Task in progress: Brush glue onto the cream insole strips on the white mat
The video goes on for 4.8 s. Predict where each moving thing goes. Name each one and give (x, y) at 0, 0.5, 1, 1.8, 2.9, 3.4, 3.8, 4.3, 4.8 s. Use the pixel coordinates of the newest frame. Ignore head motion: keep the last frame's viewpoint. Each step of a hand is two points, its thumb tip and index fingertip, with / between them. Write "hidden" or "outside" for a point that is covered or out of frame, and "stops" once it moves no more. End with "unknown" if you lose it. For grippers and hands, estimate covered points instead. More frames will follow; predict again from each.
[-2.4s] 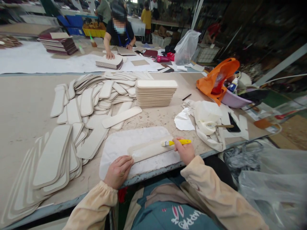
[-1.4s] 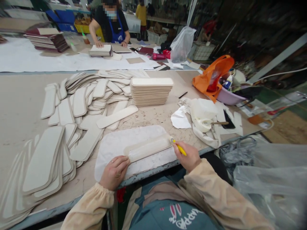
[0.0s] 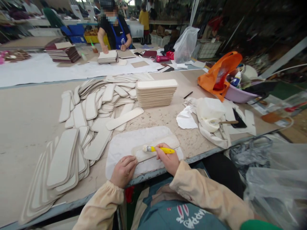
yellow-handled glue brush: (159, 149) (167, 147) (179, 143) (176, 155) (199, 147) (197, 148) (198, 148) (201, 142) (191, 145)
cream insole strip: hidden hidden hidden hidden hidden hidden (110, 121) (141, 159) (161, 157)
left hand: (135, 164)/(139, 162) (136, 164)/(139, 161) (136, 164)/(139, 161) (136, 164)/(139, 161) (114, 125)/(110, 123) (114, 126)/(108, 124) (114, 124)/(110, 126) (128, 166)/(120, 163) (141, 163)/(135, 157)
right hand: (158, 148)/(156, 150) (164, 146)/(162, 148) (177, 141)/(175, 143) (172, 156)/(171, 155) (197, 148)/(195, 145) (195, 149)/(193, 146) (196, 150)/(194, 146) (196, 147)/(196, 143) (182, 149)/(188, 146)

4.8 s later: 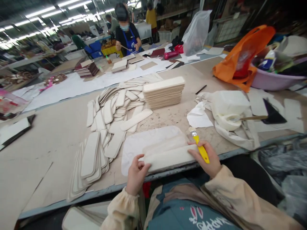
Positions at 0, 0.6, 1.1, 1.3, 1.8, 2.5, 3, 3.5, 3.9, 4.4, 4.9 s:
yellow-handled glue brush: (201, 146) (187, 134) (185, 133) (166, 146) (186, 142) (193, 135) (205, 114) (210, 112) (213, 110) (200, 124) (211, 114)
beige rounded backing strip: (165, 145) (165, 145) (165, 145) (165, 145) (165, 145) (167, 150) (174, 146) (179, 148) (185, 154) (185, 148) (192, 150)
cream insole strip: (169, 158) (164, 147) (163, 148) (164, 147) (164, 148) (166, 147) (173, 144) (177, 146) (182, 151) (183, 146) (189, 149)
left hand: (150, 163)/(145, 157) (150, 154)/(143, 150) (150, 154)/(144, 151) (150, 153)/(144, 150) (150, 153)/(145, 150) (151, 154)/(144, 150) (155, 162)/(153, 161) (161, 164)/(161, 164) (169, 174)/(172, 169) (182, 152)/(184, 152) (184, 156)/(185, 161)
right hand: (191, 151)/(198, 148) (180, 138)/(184, 136) (179, 140)/(181, 138) (164, 155)/(165, 150) (180, 150)/(183, 145) (185, 140)/(189, 137) (193, 119)/(201, 114) (197, 116)/(207, 112) (200, 117)/(209, 111) (185, 135)/(199, 124) (195, 120)/(208, 116)

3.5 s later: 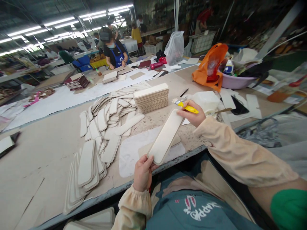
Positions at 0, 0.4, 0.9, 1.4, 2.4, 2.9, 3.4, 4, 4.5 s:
yellow-handled glue brush: (187, 107) (188, 105) (180, 116) (187, 109) (160, 141) (179, 128) (185, 120) (171, 76) (191, 112)
beige rounded backing strip: (166, 137) (168, 140) (168, 137) (173, 139) (166, 150) (165, 152) (162, 141) (150, 89) (150, 91)
cream insole strip: (165, 136) (167, 140) (167, 136) (172, 138) (166, 150) (164, 152) (161, 141) (150, 88) (149, 90)
left hand: (155, 155)/(155, 156) (160, 160)/(164, 158) (170, 141)/(173, 143) (173, 145)/(175, 150) (157, 156)/(156, 158) (157, 156)/(156, 158) (144, 145)/(144, 143) (134, 87)/(132, 88) (139, 138)/(138, 132)
right hand: (178, 112)/(185, 107) (179, 111)/(185, 106) (170, 126)/(180, 118) (176, 114)/(186, 110) (154, 151)/(157, 144) (174, 133)/(176, 129) (180, 123)/(184, 122) (164, 78)/(168, 76) (184, 113)/(184, 112)

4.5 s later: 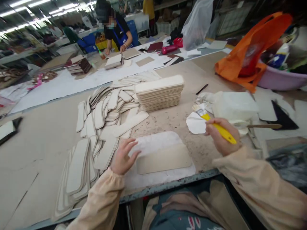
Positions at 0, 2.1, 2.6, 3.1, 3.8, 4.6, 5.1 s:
yellow-handled glue brush: (216, 127) (294, 135) (290, 132) (282, 152) (167, 159) (166, 160) (186, 155)
left hand: (138, 148)/(137, 139) (142, 176)/(143, 171) stops
right hand: (205, 127)/(205, 124) (287, 128)/(277, 131) (283, 126)/(273, 129) (267, 144)/(261, 146) (165, 156)/(166, 159) (163, 157)/(165, 161) (181, 155)/(182, 155)

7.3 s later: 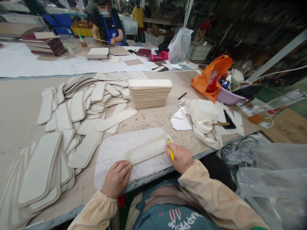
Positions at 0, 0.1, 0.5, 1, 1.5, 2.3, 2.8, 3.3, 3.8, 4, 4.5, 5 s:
yellow-handled glue brush: (171, 149) (166, 152) (142, 161) (153, 152) (166, 149) (170, 155) (195, 147) (197, 149) (202, 144) (194, 145) (181, 143) (174, 137)
cream insole strip: hidden hidden hidden hidden hidden hidden hidden hidden (126, 128) (161, 163) (153, 153) (151, 149)
left hand: (130, 169)/(133, 166) (130, 169)/(134, 166) (130, 170)/(134, 167) (129, 170)/(134, 166) (130, 169)/(134, 166) (130, 170)/(134, 166) (118, 145)/(117, 144) (108, 126)/(102, 122) (111, 142)/(110, 141) (134, 173)/(133, 175) (133, 162)/(127, 154) (132, 155)/(126, 151)
right hand: (166, 151)/(166, 151) (164, 151)/(165, 153) (138, 162)/(136, 163) (148, 150)/(147, 154) (163, 148)/(161, 150) (170, 152)/(168, 155) (192, 145)/(189, 145) (194, 149)/(191, 147) (196, 146)/(195, 143) (189, 150)/(191, 146) (173, 146)/(178, 143) (167, 140)/(171, 138)

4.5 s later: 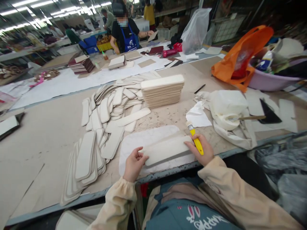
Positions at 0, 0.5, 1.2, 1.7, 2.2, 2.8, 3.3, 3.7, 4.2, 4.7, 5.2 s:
yellow-handled glue brush: (196, 140) (189, 133) (180, 137) (177, 146) (191, 138) (199, 134) (211, 124) (211, 123) (211, 124) (209, 125) (207, 124)
beige rounded backing strip: (168, 157) (168, 157) (168, 157) (168, 157) (171, 147) (181, 152) (205, 160) (206, 164) (203, 164) (192, 159) (194, 155)
cream insole strip: (167, 149) (165, 145) (161, 147) (162, 147) (164, 145) (170, 151) (183, 154) (184, 155) (184, 154) (182, 152) (182, 151)
left hand: (148, 156)/(144, 149) (148, 150)/(142, 146) (148, 150)/(143, 148) (148, 150)/(144, 148) (149, 150)/(144, 149) (157, 159)/(153, 156) (171, 174)/(165, 173) (174, 175)/(166, 174) (174, 177)/(171, 170) (171, 174)/(168, 171) (171, 170)/(166, 170)
right hand: (187, 143)/(193, 140) (182, 137)/(186, 135) (175, 145)/(175, 143) (172, 154)/(174, 148) (185, 140)/(187, 138) (190, 137)/(196, 135) (199, 127)/(208, 127) (202, 125)/(208, 123) (200, 127)/(208, 124) (198, 128)/(206, 125) (198, 128)/(205, 125)

